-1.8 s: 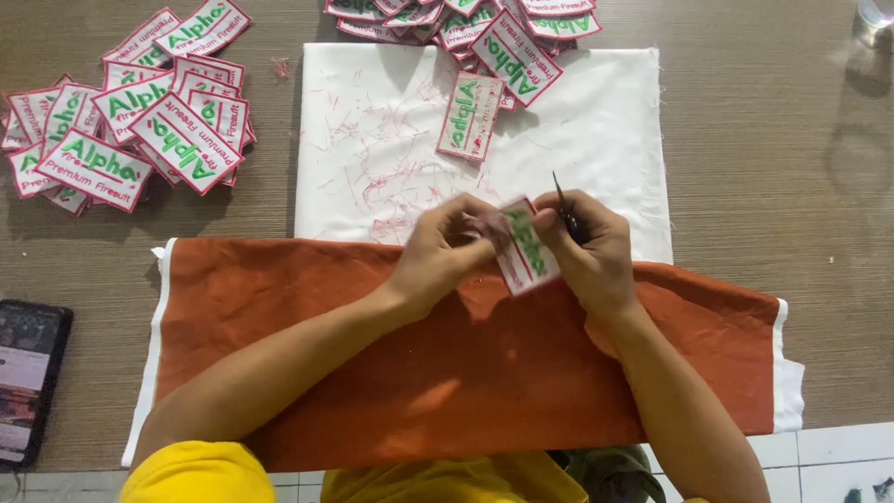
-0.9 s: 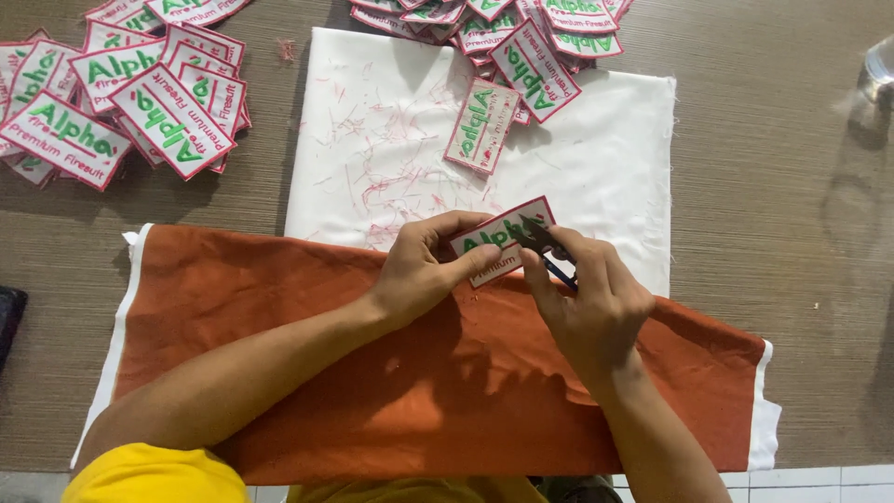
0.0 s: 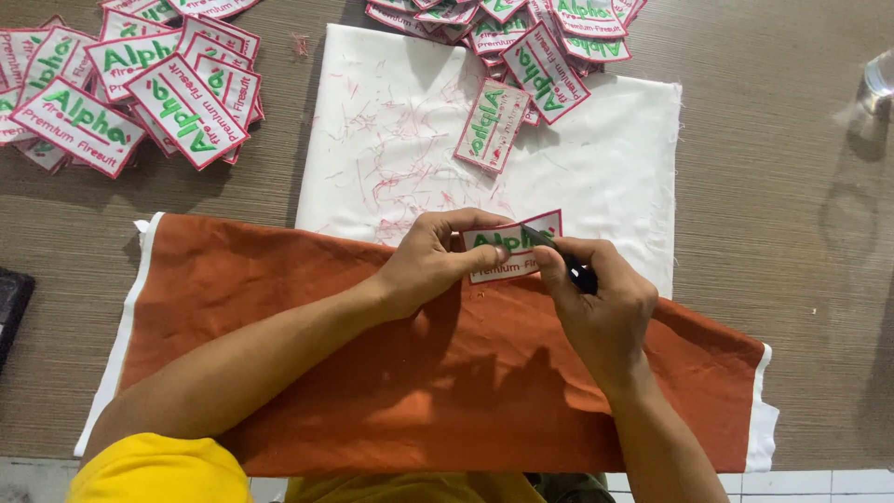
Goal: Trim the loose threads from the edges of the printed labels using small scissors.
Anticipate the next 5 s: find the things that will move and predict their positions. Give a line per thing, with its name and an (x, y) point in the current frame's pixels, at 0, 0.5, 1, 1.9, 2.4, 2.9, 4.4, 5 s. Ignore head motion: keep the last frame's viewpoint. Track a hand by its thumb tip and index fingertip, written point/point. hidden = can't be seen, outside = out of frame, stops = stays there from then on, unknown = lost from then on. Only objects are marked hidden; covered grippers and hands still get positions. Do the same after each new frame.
white Alpha label with red border: (513, 247) (517, 247) (516, 249) (532, 277) (533, 280) (529, 284) (530, 209) (531, 210)
small dark thread snips: (563, 258) (579, 261) (558, 267) (614, 252) (594, 250) (563, 271) (558, 242) (554, 253)
left hand: (506, 255)/(515, 224) (502, 247)/(504, 197) (503, 247)/(508, 205) (513, 273)/(521, 215) (517, 264)/(525, 252) (516, 265)/(524, 255) (494, 228)/(497, 202) (492, 232)/(499, 203)
right hand: (541, 251)/(559, 243) (550, 254)/(580, 247) (531, 261)/(559, 247) (586, 218)/(582, 225) (584, 239)/(575, 249) (539, 258)/(546, 276) (540, 240)/(565, 222) (529, 251)/(559, 235)

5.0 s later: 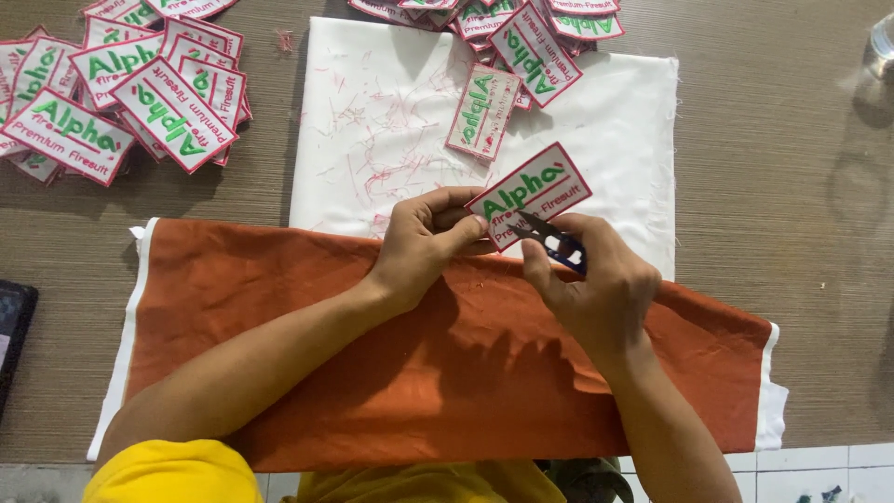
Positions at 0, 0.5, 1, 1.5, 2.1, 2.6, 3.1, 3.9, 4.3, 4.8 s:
white Alpha label with red border: (528, 197) (527, 201) (534, 206) (530, 210) (541, 210) (531, 200) (540, 208) (529, 195) (535, 191) (537, 184)
small dark thread snips: (553, 240) (552, 233) (566, 256) (562, 244) (590, 240) (549, 247) (553, 266) (542, 259) stops
right hand: (527, 239)/(557, 222) (531, 229)/(560, 218) (533, 259)/(566, 235) (531, 236)/(564, 221) (558, 231)/(587, 221) (525, 240)/(560, 227) (514, 262)/(553, 247) (522, 251)/(548, 247) stops

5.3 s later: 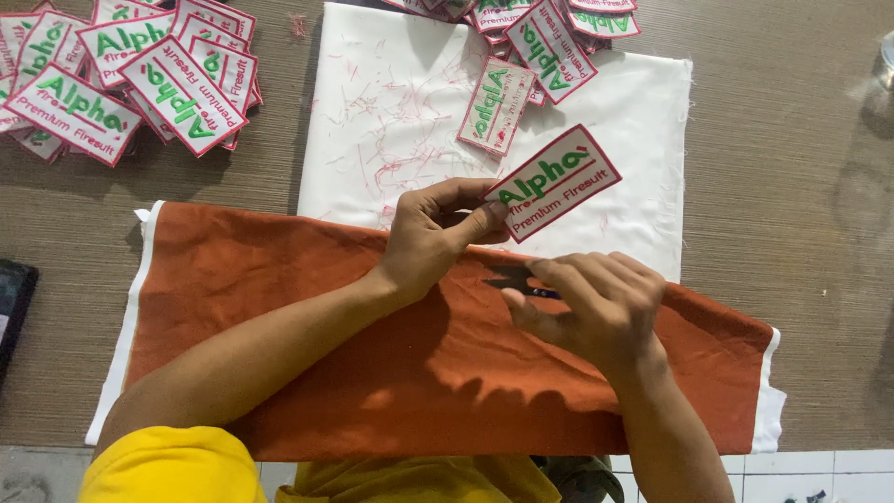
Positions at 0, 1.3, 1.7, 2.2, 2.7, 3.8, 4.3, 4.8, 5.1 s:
white Alpha label with red border: (553, 183) (563, 191) (572, 209) (580, 200) (602, 203) (571, 212) (571, 222) (574, 230) (573, 235)
small dark thread snips: (529, 282) (557, 274) (615, 243) (616, 239) (668, 235) (570, 235) (584, 244) (573, 251) (622, 238)
left hand: (503, 207)/(506, 187) (510, 212)/(515, 190) (524, 238)/(533, 206) (531, 245)/(539, 229) (464, 172)/(494, 217) (537, 230)/(540, 211) (527, 234)/(536, 215) (523, 236)/(526, 183) (522, 233)/(525, 180)
right hand: (506, 282)/(531, 270) (525, 270)/(565, 258) (575, 226)/(579, 230) (587, 214)/(582, 235) (649, 207)/(629, 228) (546, 232)/(582, 216) (554, 235)/(583, 229) (544, 245)/(579, 228) (587, 232)/(624, 219)

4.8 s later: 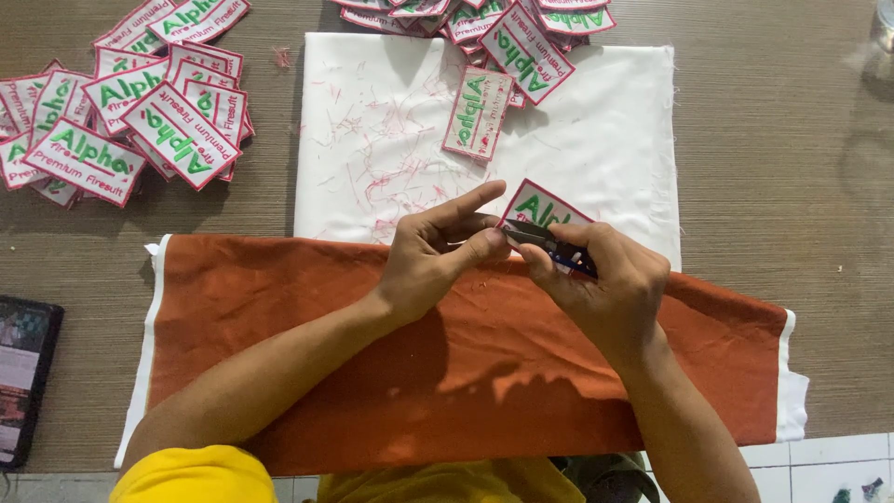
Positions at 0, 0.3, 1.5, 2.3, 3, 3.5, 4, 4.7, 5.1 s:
white Alpha label with red border: (552, 226) (552, 231) (502, 221) (497, 235) (500, 244) (514, 257) (510, 249) (507, 214) (508, 220)
small dark thread snips: (552, 247) (600, 230) (565, 232) (555, 240) (560, 252) (604, 235) (587, 229) (558, 238) (553, 239)
left hand: (502, 236)/(501, 185) (501, 234)/(500, 182) (511, 229)/(514, 214) (498, 239)/(503, 231) (503, 245)/(506, 241) (516, 262)/(517, 262) (508, 252)/(511, 246) (506, 235)/(508, 230) (500, 234)/(505, 229)
right hand: (523, 244)/(556, 224) (564, 228)/(601, 211) (536, 230)/(545, 225) (526, 236)/(551, 224) (527, 247)/(554, 239) (564, 206)/(561, 215) (549, 224)/(550, 230) (531, 237)/(567, 228) (533, 240)/(565, 232)

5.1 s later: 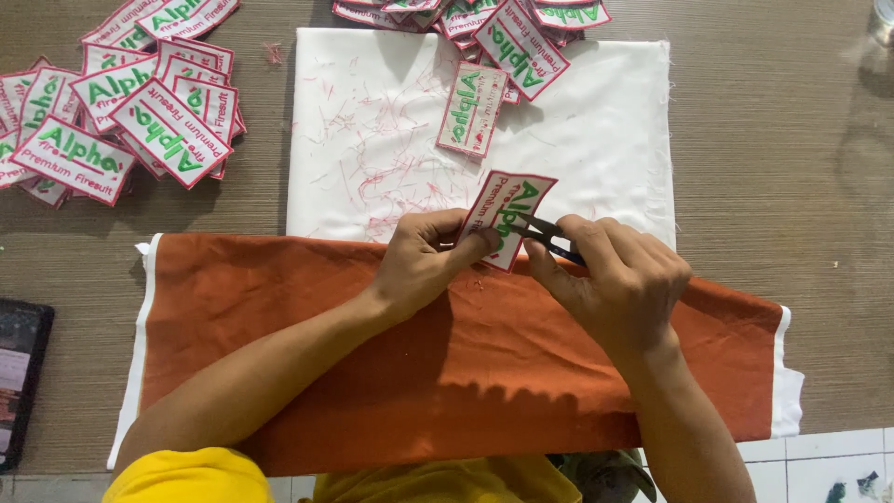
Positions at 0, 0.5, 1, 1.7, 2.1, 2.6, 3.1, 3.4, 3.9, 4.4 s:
white Alpha label with red border: (504, 218) (485, 197) (460, 209) (454, 205) (451, 203) (453, 204) (491, 228) (518, 261) (511, 229) (519, 235)
small dark thread snips: (550, 238) (580, 229) (581, 233) (529, 235) (540, 230) (528, 228) (568, 219) (582, 225) (549, 235) (545, 234)
left hand: (497, 233)/(502, 227) (496, 229)/(501, 215) (488, 229)/(480, 211) (483, 211)/(470, 200) (478, 213)/(467, 202) (480, 212)/(470, 199) (446, 218)/(484, 176) (524, 250)/(533, 225) (488, 220)/(489, 198) (499, 227)/(507, 209)
right hand: (530, 238)/(562, 230) (557, 229)/(571, 231) (544, 225)/(534, 237) (539, 225)/(517, 259) (551, 225)/(528, 256) (542, 227)/(512, 256) (544, 215)/(535, 231) (554, 219)/(550, 225) (528, 232)/(549, 232) (523, 236)/(551, 231)

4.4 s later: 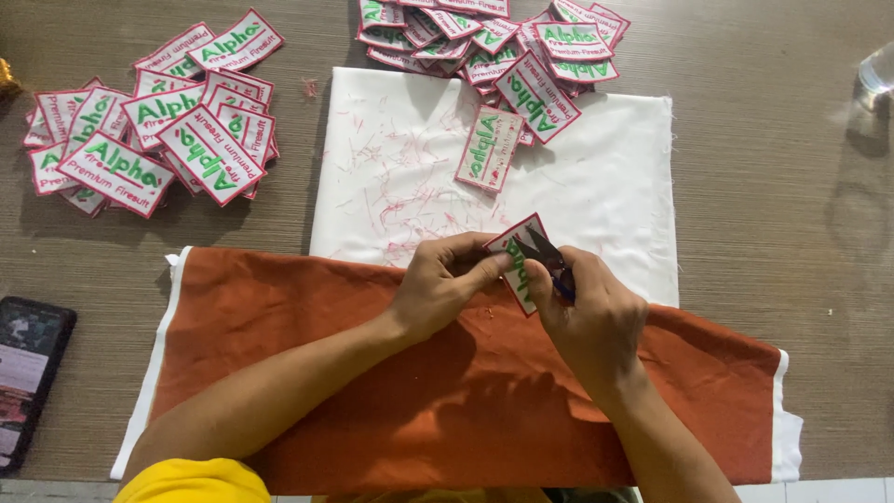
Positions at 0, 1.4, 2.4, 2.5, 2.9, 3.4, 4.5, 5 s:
white Alpha label with red border: (525, 263) (517, 287) (520, 267) (514, 266) (515, 264) (512, 258) (508, 265) (497, 248)
small dark thread snips: (550, 263) (548, 275) (590, 250) (609, 249) (584, 264) (593, 260) (592, 245) (561, 253)
left hand: (507, 254)/(515, 238) (504, 264)/(516, 257) (517, 272)/(526, 259) (512, 274)/(522, 250) (504, 261)/(515, 240) (492, 260)/(511, 232) (507, 262)/(514, 251) (496, 258)/(502, 230)
right hand: (530, 263)/(555, 260) (528, 273)/(548, 281) (548, 244)/(544, 252) (574, 247)/(574, 242) (560, 254)/(576, 260) (576, 242)/(586, 260) (561, 241)/(550, 243) (543, 255)/(565, 230)

